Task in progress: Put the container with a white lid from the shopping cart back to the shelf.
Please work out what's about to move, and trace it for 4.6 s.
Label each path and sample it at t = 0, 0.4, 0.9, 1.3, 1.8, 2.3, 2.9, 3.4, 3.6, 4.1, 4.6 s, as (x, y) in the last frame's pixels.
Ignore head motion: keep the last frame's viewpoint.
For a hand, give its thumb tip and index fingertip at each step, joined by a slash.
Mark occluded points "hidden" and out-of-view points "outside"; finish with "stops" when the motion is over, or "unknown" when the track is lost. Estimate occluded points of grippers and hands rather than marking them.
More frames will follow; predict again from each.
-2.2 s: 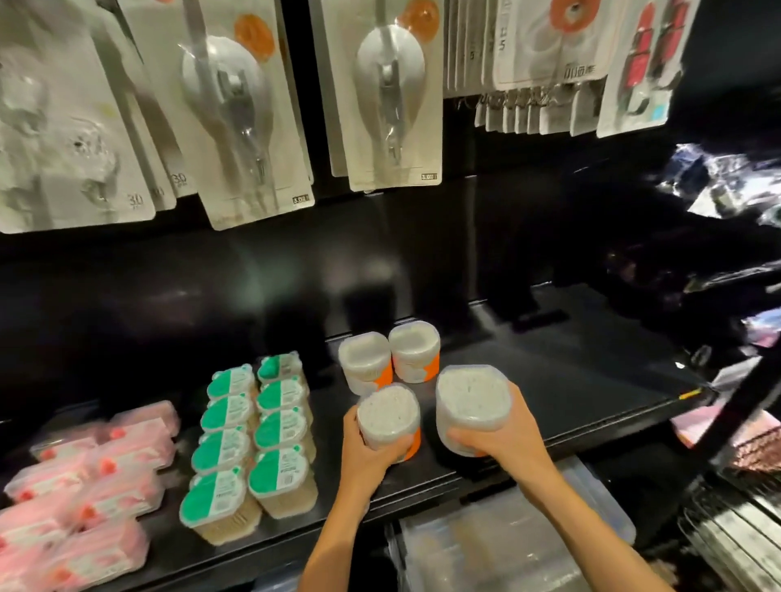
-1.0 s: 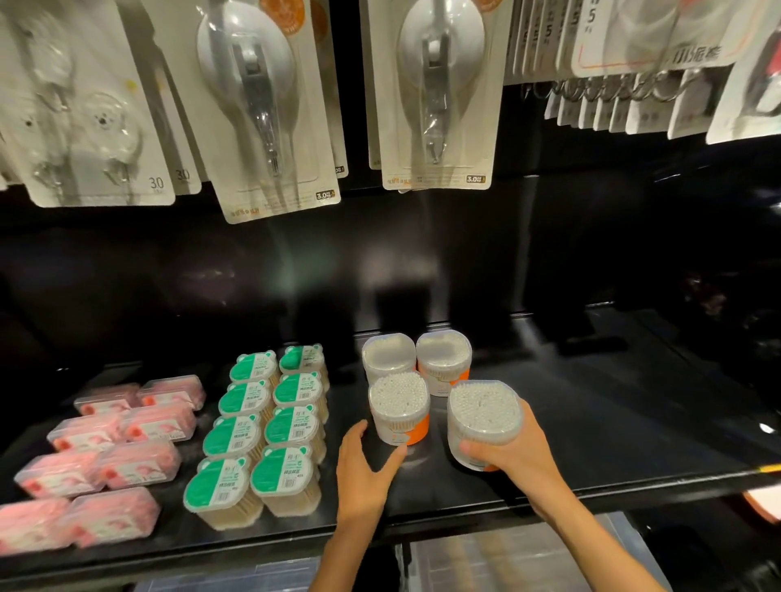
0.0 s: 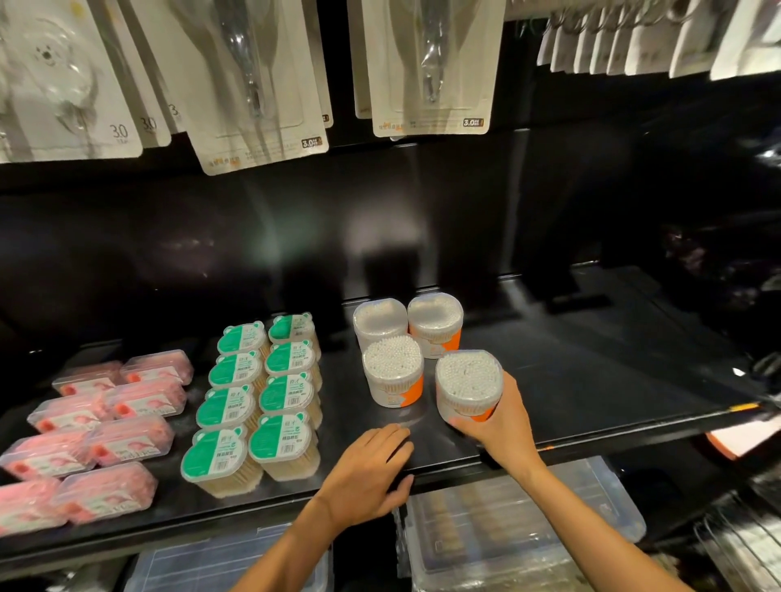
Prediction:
round white-lidded cotton swab container: (469, 387) (454, 361) stops
left hand: (410, 479)/(410, 450) (410, 480)/(412, 450) (410, 479)/(412, 450) (412, 483)/(411, 457) (707, 537)/(687, 485) outside outside outside outside outside outside
right hand: (440, 413)/(466, 367) (432, 384)/(463, 342) (434, 389)/(466, 345) (461, 401)/(492, 367) outside outside outside outside outside outside outside

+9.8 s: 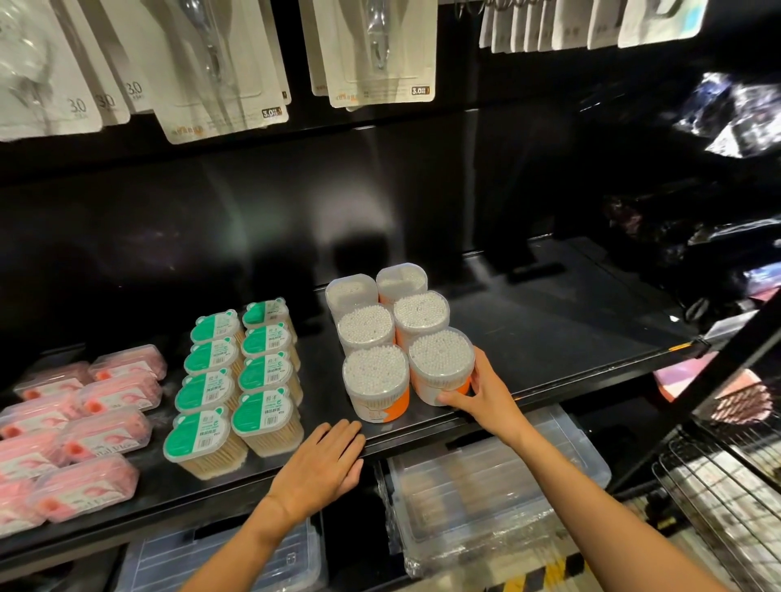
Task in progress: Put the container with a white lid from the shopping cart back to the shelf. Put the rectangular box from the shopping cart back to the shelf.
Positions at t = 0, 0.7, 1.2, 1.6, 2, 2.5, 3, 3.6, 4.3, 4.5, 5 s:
clear rectangular cotton swab box: hidden hidden (747, 491) (747, 491) (747, 491) (747, 491) (747, 489) (755, 484) outside outside (623, 345)
clear rectangular cotton swab box: hidden hidden outside outside outside outside outside outside outside outside (762, 349)
left hand: (363, 454)/(360, 439) (469, 470)/(463, 461) outside outside outside outside/(755, 454) (747, 483)/(731, 454) (764, 488)/(735, 460) outside outside (635, 353)/(590, 334)
right hand: (438, 400)/(455, 346) (565, 418)/(566, 397) outside outside outside outside outside outside outside outside outside

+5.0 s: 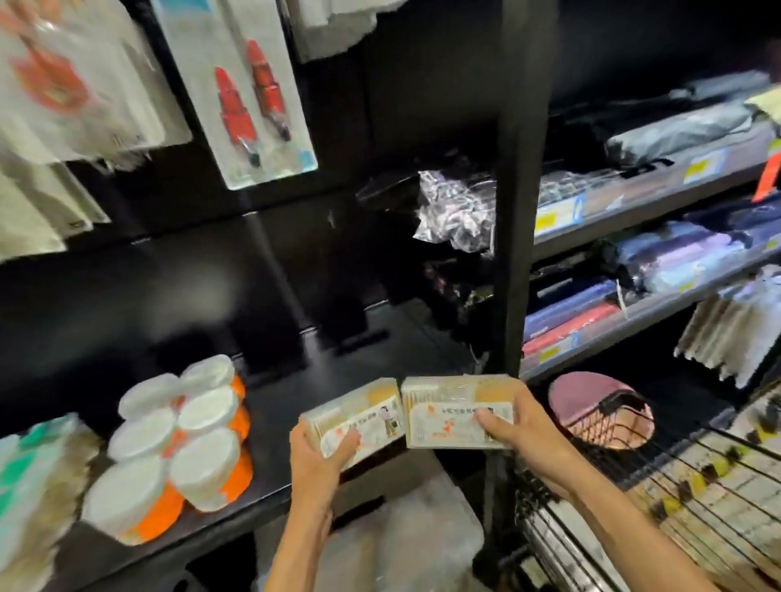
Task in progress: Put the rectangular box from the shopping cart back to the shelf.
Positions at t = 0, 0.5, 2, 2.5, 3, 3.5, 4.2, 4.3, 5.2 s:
clear rectangular cotton swab box: (355, 424) (306, 401) (298, 354) stops
clear rectangular cotton swab box: (459, 413) (390, 379) (379, 351) (386, 346) (376, 343) (365, 335) stops
left hand: (358, 432)/(330, 416) (310, 414)/(284, 402) (291, 371)/(267, 359) (339, 394)/(336, 380) (355, 418)/(357, 402) (356, 419)/(357, 405) (354, 419)/(356, 405) (354, 419)/(354, 407) (665, 518)/(655, 483)
right hand: (476, 416)/(483, 386) (397, 378)/(405, 358) (389, 351)/(388, 331) (396, 347)/(394, 327) (386, 344)/(387, 321) (378, 334)/(376, 313) (384, 332)/(395, 317) (385, 343)/(389, 332) (751, 572)/(757, 549)

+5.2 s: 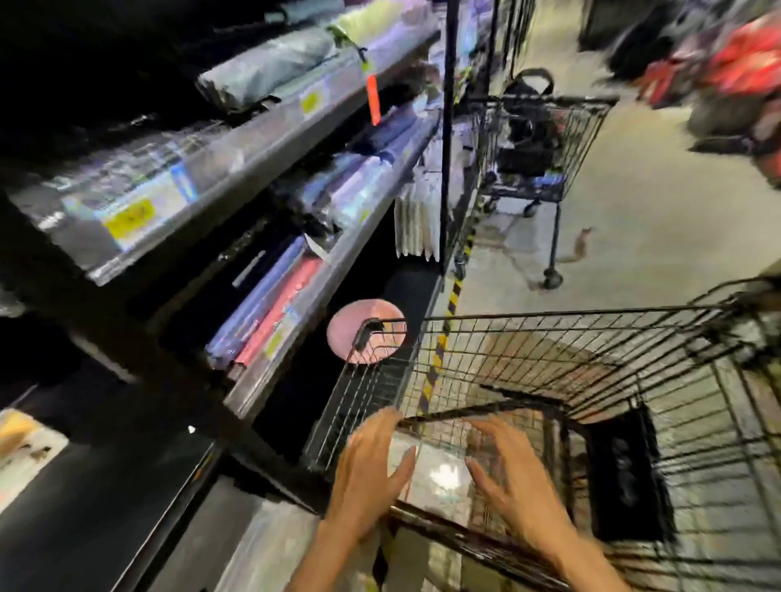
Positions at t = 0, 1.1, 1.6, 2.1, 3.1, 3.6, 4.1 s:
clear rectangular cotton swab box: hidden (383, 483) (381, 486) (383, 429) outside outside outside
clear rectangular cotton swab box: hidden (434, 497) (440, 505) (464, 435) outside outside outside
left hand: (414, 447)/(400, 415) (379, 474)/(362, 459) (378, 492)/(361, 481) (389, 433)/(365, 430) outside outside outside
right hand: (468, 460)/(469, 420) (438, 494)/(447, 521) (435, 501)/(474, 529) (463, 442)/(472, 441) outside/(87, 517) (17, 559)/(24, 505) (0, 523)/(12, 476)

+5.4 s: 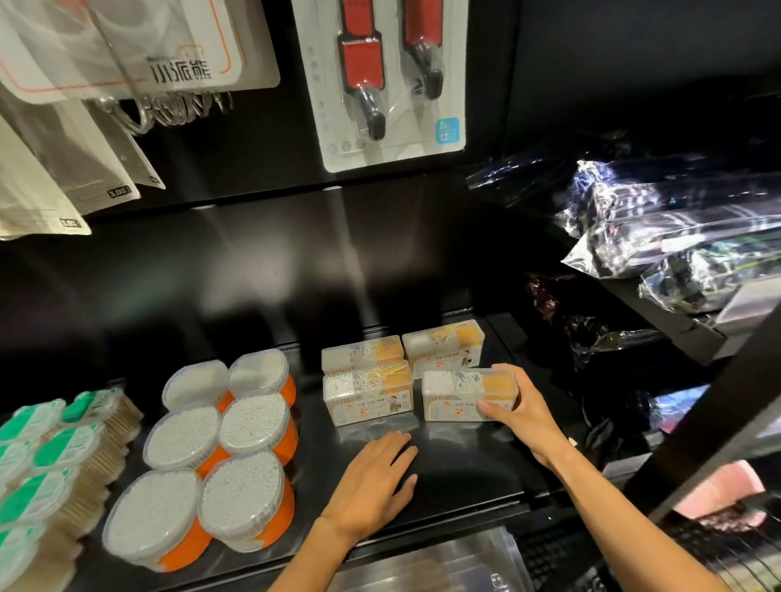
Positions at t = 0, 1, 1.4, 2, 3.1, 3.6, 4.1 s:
clear rectangular cotton swab box: (470, 394) (456, 376) (453, 378) (453, 378) hidden hidden hidden
left hand: (417, 481)/(418, 455) (415, 479)/(418, 456) (415, 477)/(417, 452) (496, 532)/(504, 522) outside outside outside
right hand: (477, 407)/(490, 373) (473, 394)/(490, 371) (480, 396)/(496, 377) (571, 551)/(565, 528) outside outside outside

